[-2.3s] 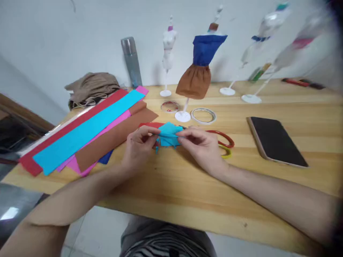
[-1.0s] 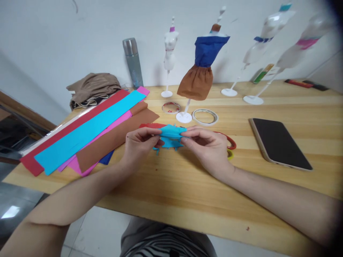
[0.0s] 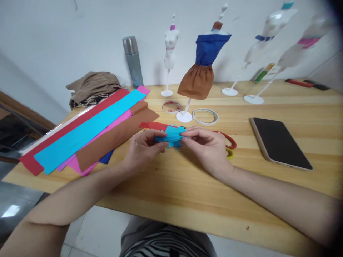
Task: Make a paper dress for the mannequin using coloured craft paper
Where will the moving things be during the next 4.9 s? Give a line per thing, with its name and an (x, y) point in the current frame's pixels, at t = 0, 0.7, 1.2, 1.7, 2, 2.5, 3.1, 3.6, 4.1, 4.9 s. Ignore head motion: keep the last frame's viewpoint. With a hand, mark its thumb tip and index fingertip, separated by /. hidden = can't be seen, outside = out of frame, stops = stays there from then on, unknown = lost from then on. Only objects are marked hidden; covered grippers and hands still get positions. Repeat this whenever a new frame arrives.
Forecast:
left hand: (171, 144)/(166, 137) (167, 140)/(166, 136) (166, 136)/(162, 135) (166, 139)/(163, 136) (164, 138)/(163, 133) (163, 134)/(164, 128) (161, 133)/(163, 133) (163, 136)/(162, 134) (162, 136)/(163, 133) (162, 134)/(164, 133)

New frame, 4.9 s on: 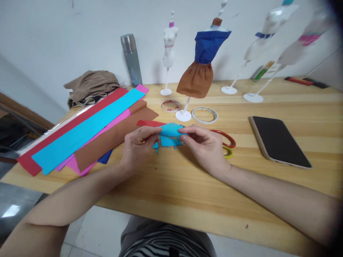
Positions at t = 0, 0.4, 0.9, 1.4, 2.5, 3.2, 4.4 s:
right hand: (179, 136)/(178, 134) (179, 136)/(180, 135) (180, 138)/(183, 138) (178, 138)/(183, 137) (178, 137)/(176, 132) (179, 137)/(176, 137) (180, 139)/(184, 138)

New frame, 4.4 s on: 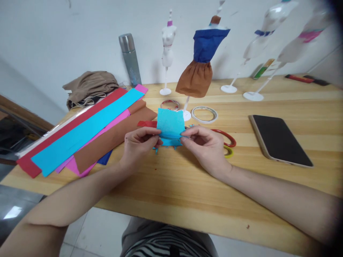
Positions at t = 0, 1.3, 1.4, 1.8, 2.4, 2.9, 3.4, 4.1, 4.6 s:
small pleated turquoise paper: (170, 127) (169, 130) (168, 131) (168, 134) (169, 132) (171, 127) stops
right hand: (180, 139)/(183, 138) (178, 138)/(175, 136) (178, 138)/(176, 135) (178, 138)/(178, 136) (178, 138)/(178, 136) (178, 139)/(181, 138) (177, 138)/(181, 137) (178, 137)/(176, 130) (178, 137)/(176, 136)

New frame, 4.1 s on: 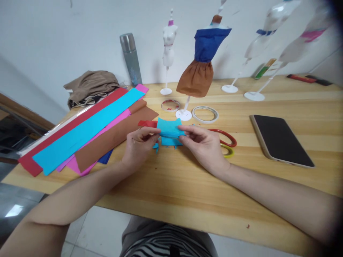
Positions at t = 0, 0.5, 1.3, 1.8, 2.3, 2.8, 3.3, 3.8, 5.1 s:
left hand: (160, 134)/(161, 133) (161, 136)/(161, 134) (164, 144)/(166, 130) (168, 141)/(161, 135) (168, 140)/(160, 137) (166, 137)/(160, 134) (163, 138)/(159, 135) (163, 138)/(161, 135) (158, 136)/(160, 130)
right hand: (179, 137)/(176, 130) (179, 137)/(177, 136) (179, 136)/(179, 135) (179, 137)/(179, 136) (179, 137)/(178, 136) (179, 136)/(179, 134) (177, 137)/(181, 135) (178, 137)/(181, 135) (178, 137)/(176, 133)

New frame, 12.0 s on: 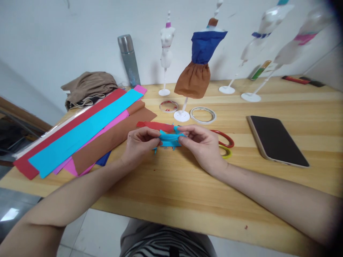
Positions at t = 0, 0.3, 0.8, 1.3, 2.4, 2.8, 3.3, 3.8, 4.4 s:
small pleated turquoise paper: (170, 137) (170, 138) (169, 137) (168, 140) (169, 141) (168, 141) (168, 143) (165, 148) (166, 144)
left hand: (161, 141)/(160, 138) (161, 140)/(161, 130) (156, 140)/(163, 132) (159, 141)/(162, 137) (160, 145)/(165, 138) (157, 149)/(167, 148) (155, 152)/(159, 155) (176, 158)/(169, 140) (166, 147)/(168, 147)
right hand: (177, 139)/(177, 132) (178, 139)/(176, 131) (179, 138)/(176, 138) (174, 143)/(180, 141) (176, 139)/(180, 136) (179, 140)/(175, 141) (177, 141)/(174, 141) (178, 141)/(174, 142) (176, 142)/(173, 145)

